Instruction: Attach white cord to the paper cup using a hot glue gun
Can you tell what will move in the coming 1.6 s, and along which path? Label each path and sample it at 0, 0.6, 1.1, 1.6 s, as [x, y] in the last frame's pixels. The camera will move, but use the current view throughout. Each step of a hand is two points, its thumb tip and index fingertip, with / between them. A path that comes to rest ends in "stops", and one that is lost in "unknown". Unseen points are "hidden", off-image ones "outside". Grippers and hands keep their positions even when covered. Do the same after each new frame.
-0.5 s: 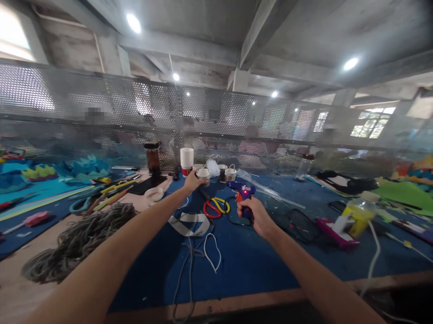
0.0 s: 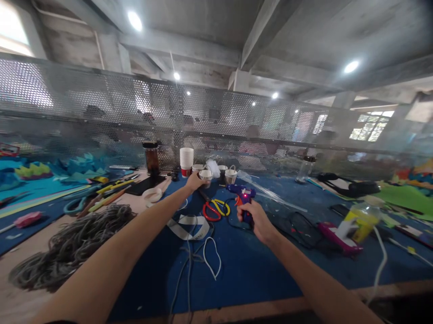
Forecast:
purple hot glue gun: [244, 195] [247, 193] [240, 203] [239, 205]
left hand: [209, 183]/[204, 174] [198, 185]/[195, 176] [184, 199]/[181, 186] [169, 208]/[171, 194]
right hand: [241, 206]/[242, 209] [243, 204]/[242, 205] [244, 213]/[236, 205] [240, 225]/[236, 214]

